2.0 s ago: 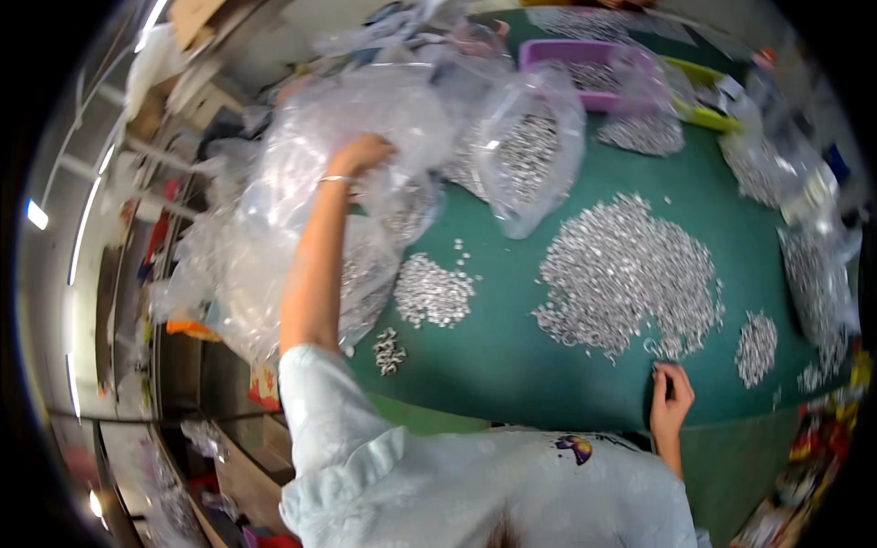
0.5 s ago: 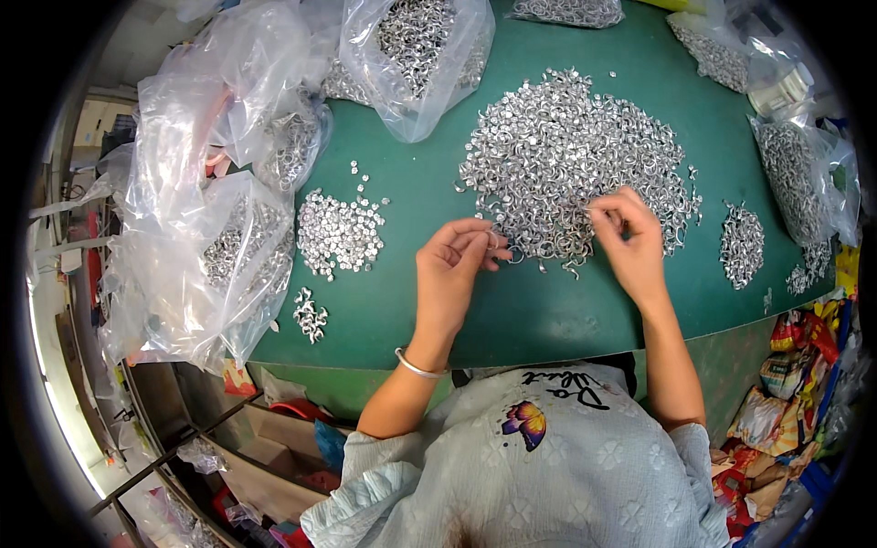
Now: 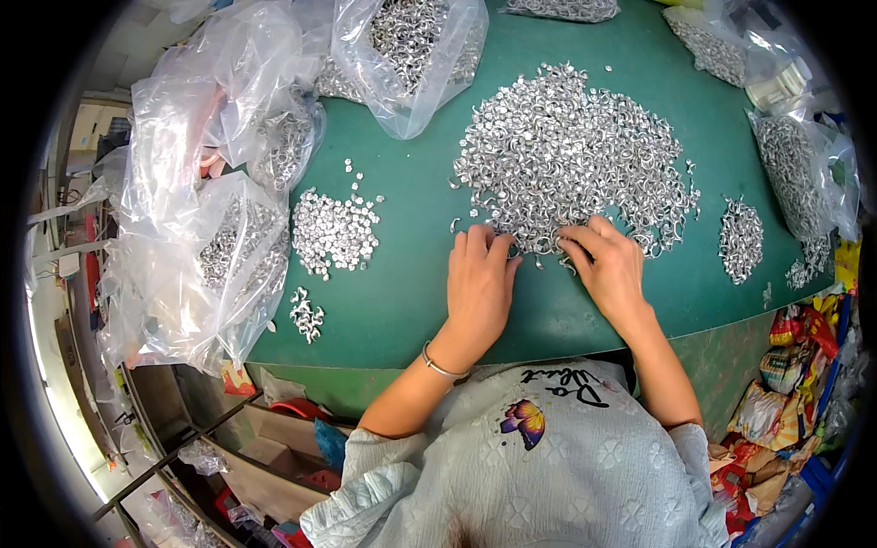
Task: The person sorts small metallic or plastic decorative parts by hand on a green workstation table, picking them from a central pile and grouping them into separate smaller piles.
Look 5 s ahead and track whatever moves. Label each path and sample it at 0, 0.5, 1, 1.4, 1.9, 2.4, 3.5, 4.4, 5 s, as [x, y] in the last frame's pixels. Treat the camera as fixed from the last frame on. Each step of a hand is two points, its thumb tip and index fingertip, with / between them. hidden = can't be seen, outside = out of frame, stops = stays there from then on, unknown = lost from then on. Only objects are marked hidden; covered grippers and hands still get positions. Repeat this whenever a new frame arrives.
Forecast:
handful of silver metal rings: [502, 250] [519, 260] [495, 265] [476, 270] [471, 245] [423, 286] hidden hidden hidden
handful of silver metal rings: hidden [625, 242] [642, 238] [612, 244] [628, 249] [572, 256] hidden hidden [684, 221]
left hand: [512, 261]/[508, 241] [512, 252]/[524, 244] [543, 248]/[536, 235] [478, 241]/[488, 256] [482, 256]/[466, 235] [418, 254]/[434, 261] [484, 271]/[470, 260] [492, 259]/[489, 248] [588, 182]/[588, 184]
right hand: [565, 246]/[566, 227] [589, 239]/[586, 226] [610, 227]/[612, 224] [575, 241]/[577, 234] [638, 211]/[626, 216] [528, 250]/[526, 243] [664, 244]/[647, 241] [659, 239]/[659, 243] [658, 204]/[657, 201]

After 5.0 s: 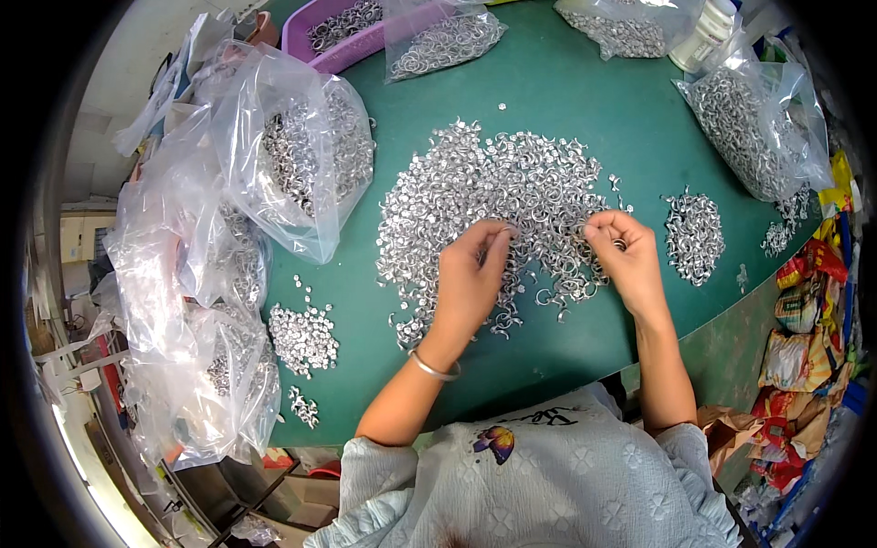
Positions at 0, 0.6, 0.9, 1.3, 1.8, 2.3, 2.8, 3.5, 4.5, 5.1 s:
handful of silver metal rings: hidden hidden [502, 212] [505, 203] [508, 198] [485, 239] hidden hidden [492, 223] [477, 242]
handful of silver metal rings: [619, 244] [608, 224] [632, 236] [616, 208] [614, 215] [612, 222] [605, 205] [614, 221] [605, 223] [617, 234]
left hand: [506, 239]/[508, 239] [539, 211]/[525, 196] [529, 210]/[528, 209] [541, 206]/[529, 189] [527, 195]/[521, 194] [496, 215]/[507, 214] [461, 206]/[470, 199] [516, 209]/[514, 198] [510, 226]/[510, 219] [481, 204]/[491, 216]
right hand: [587, 235]/[585, 233] [577, 217]/[588, 214] [630, 193]/[631, 217] [585, 196]/[588, 194] [559, 197]/[562, 188] [597, 190]/[597, 202] [571, 198]/[567, 187] [609, 182]/[605, 194] [582, 217]/[586, 214] [601, 196]/[589, 200]

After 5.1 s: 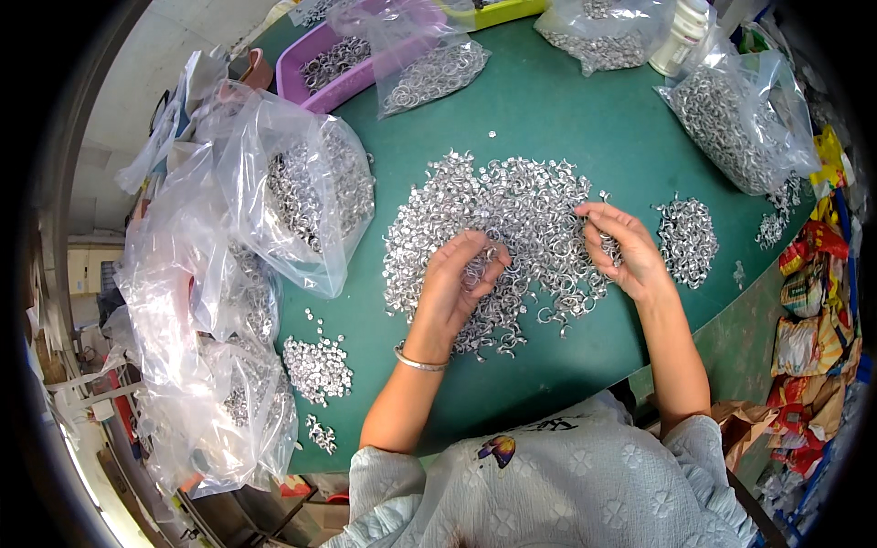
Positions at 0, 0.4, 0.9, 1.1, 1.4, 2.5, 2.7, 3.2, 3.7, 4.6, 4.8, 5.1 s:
handful of silver metal rings: [477, 269] [486, 287] [504, 290] [515, 296] [507, 294] hidden hidden [515, 263] [518, 266] [524, 273] [515, 270] [520, 257]
handful of silver metal rings: [610, 248] [621, 225] [605, 238] hidden hidden [613, 253] [630, 250] [606, 255] [613, 243] [594, 223] [631, 245] [629, 236]
left hand: [478, 233]/[488, 243] [478, 250]/[507, 243] [514, 277]/[531, 240] [525, 293]/[527, 243] [517, 289]/[518, 244] [567, 268]/[560, 247] [570, 273]/[564, 251] [541, 254]/[542, 257] [561, 231]/[558, 224] [534, 234]/[546, 236] [538, 250]/[548, 250] [550, 247]/[550, 242]
right hand: [591, 213]/[581, 218] [589, 220]/[597, 214] [578, 235]/[575, 224] [544, 275]/[533, 260] [554, 265]/[550, 264] [610, 224]/[598, 229] [629, 226]/[616, 231] [589, 250]/[593, 246] [587, 240]/[588, 229] [580, 220]/[583, 211] [617, 219]/[613, 216] [606, 232]/[606, 230]

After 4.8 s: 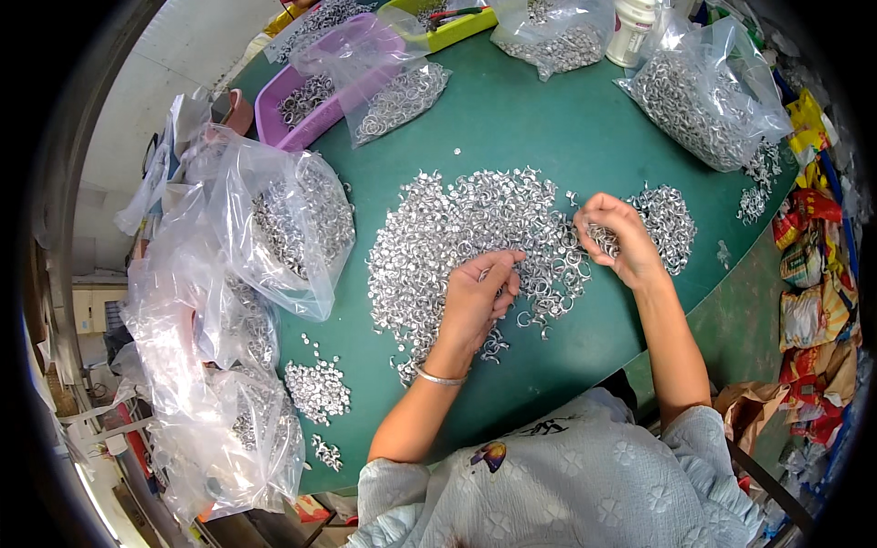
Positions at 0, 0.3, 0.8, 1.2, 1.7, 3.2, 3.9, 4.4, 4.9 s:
handful of silver metal rings: [491, 278] [495, 266] hidden hidden hidden hidden hidden [500, 295] [496, 297]
handful of silver metal rings: [603, 240] [602, 231] [621, 243] [630, 256] [618, 268] [641, 298] [613, 311] [618, 285] hidden
left hand: [510, 257]/[522, 255] [523, 252]/[524, 248] [547, 247]/[540, 234] [517, 252]/[514, 237] [555, 270]/[552, 260] [367, 126]/[385, 116] [558, 290]/[552, 274] [511, 260]/[523, 269] [536, 298]/[533, 285]
right hand: [585, 217]/[581, 214] [579, 231]/[578, 229] [632, 213]/[624, 223] [604, 251]/[610, 258] [592, 269]/[597, 265] [629, 275]/[617, 280] [600, 275]/[586, 287] [606, 256]/[601, 260] [581, 296]/[581, 284]

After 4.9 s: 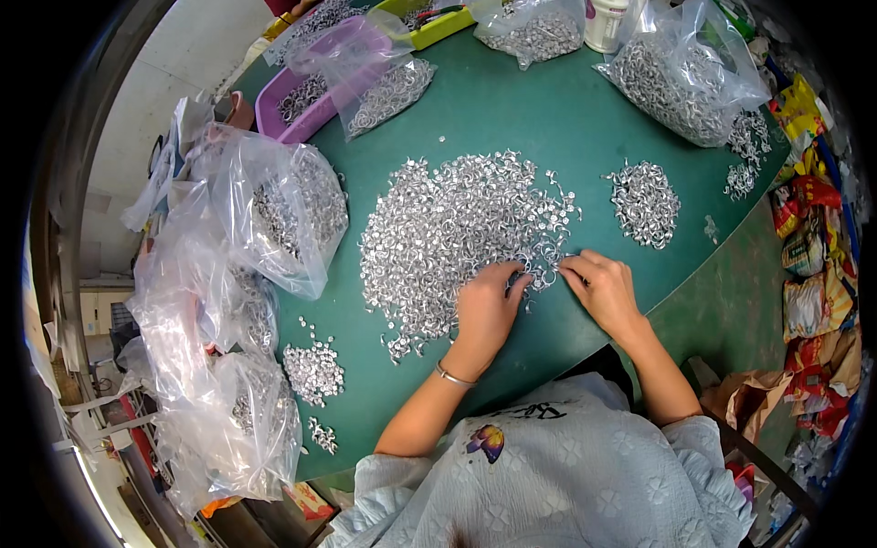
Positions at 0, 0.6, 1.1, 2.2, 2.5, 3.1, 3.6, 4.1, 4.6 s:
handful of silver metal rings: [479, 274] [476, 277] [475, 297] [482, 324] [484, 331] [480, 305] [476, 286] [475, 294] [479, 325]
handful of silver metal rings: hidden hidden [594, 260] [592, 266] [590, 268] [586, 273] [578, 272] [552, 278] hidden
left hand: [520, 276]/[517, 264] [497, 268]/[498, 270] [470, 260]/[477, 282] [511, 300]/[505, 292] [478, 300]/[488, 319] [528, 287]/[526, 276] [500, 274]/[504, 274] [500, 279]/[508, 280] [481, 298]/[494, 295]
right hand: [565, 273]/[565, 261] [562, 263]/[566, 248] [590, 235]/[581, 236] [586, 228]/[589, 251] [556, 285]/[554, 264] [575, 242]/[561, 253] [545, 272]/[535, 262] [519, 280]/[515, 280] [551, 287]/[552, 271]

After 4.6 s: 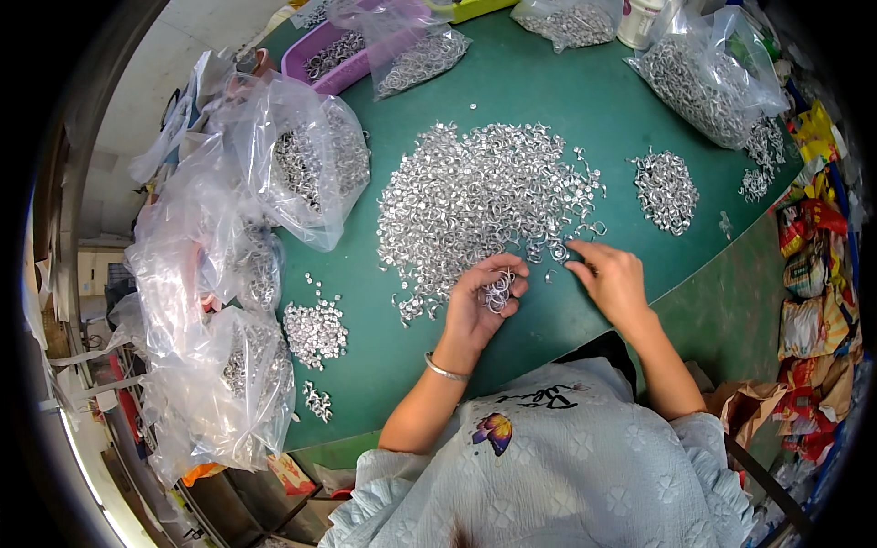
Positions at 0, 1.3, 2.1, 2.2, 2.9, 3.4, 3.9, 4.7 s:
handful of silver metal rings: [497, 290] [467, 291] [460, 250] [454, 272] [466, 243] [518, 234] [485, 101] outside
left hand: [503, 263]/[515, 261] [475, 265]/[485, 268] [483, 238]/[490, 245] [458, 239]/[466, 250] [467, 198]/[478, 221] [495, 204]/[521, 184] [477, 72]/[490, 74] outside
right hand: [569, 262]/[572, 246] [514, 244]/[517, 233] [520, 211]/[523, 208] [519, 209]/[515, 200] [544, 160]/[529, 179] [525, 214]/[502, 213] [598, 146]/[594, 130] [422, 31]/[406, 1]

